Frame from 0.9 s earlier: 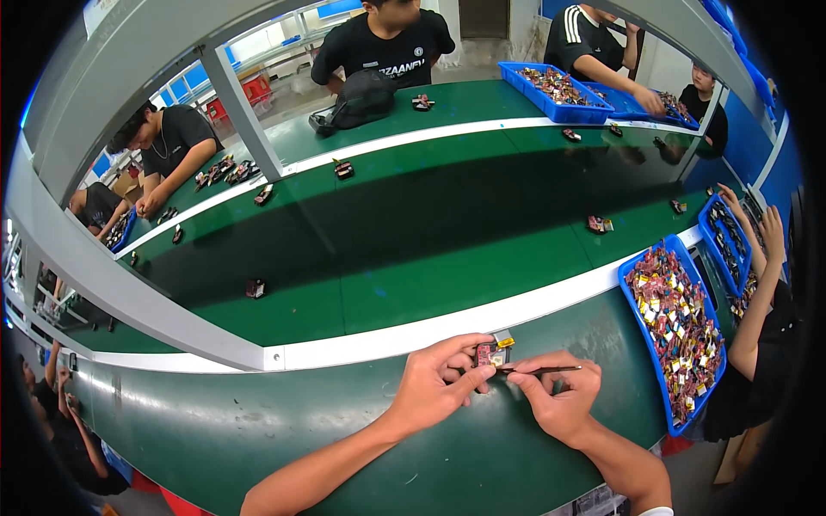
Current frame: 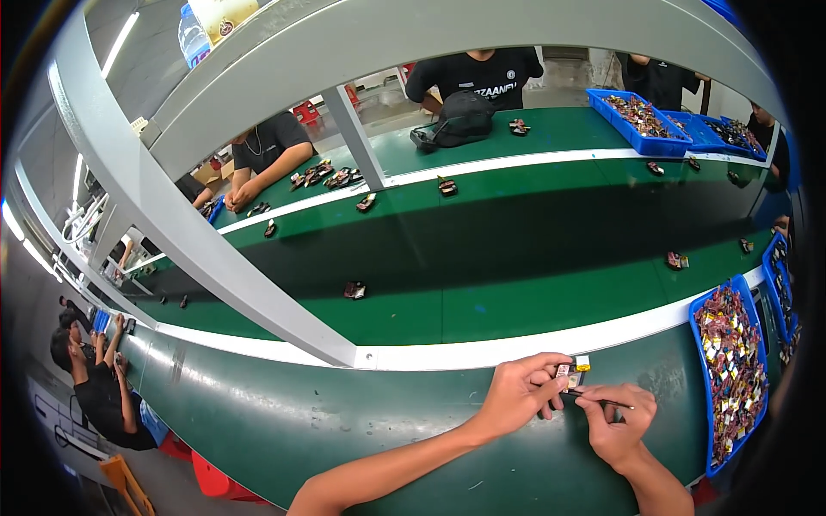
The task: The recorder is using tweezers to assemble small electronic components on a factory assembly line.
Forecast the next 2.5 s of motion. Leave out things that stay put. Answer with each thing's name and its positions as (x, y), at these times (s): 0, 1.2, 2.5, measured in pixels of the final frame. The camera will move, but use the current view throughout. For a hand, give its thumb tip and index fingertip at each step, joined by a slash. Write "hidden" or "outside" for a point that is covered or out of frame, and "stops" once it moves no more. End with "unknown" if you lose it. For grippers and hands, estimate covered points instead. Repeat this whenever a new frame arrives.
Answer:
small circuit board assembly with yellow-taped battery: (570, 374) (488, 300) (486, 297)
black tweezers: (601, 400) (596, 401) (621, 359)
left hand: (563, 380)/(571, 360) (487, 301)/(484, 292) (513, 341)/(505, 344)
right hand: (583, 396)/(588, 397) (581, 397)/(591, 395) (624, 353)/(621, 356)

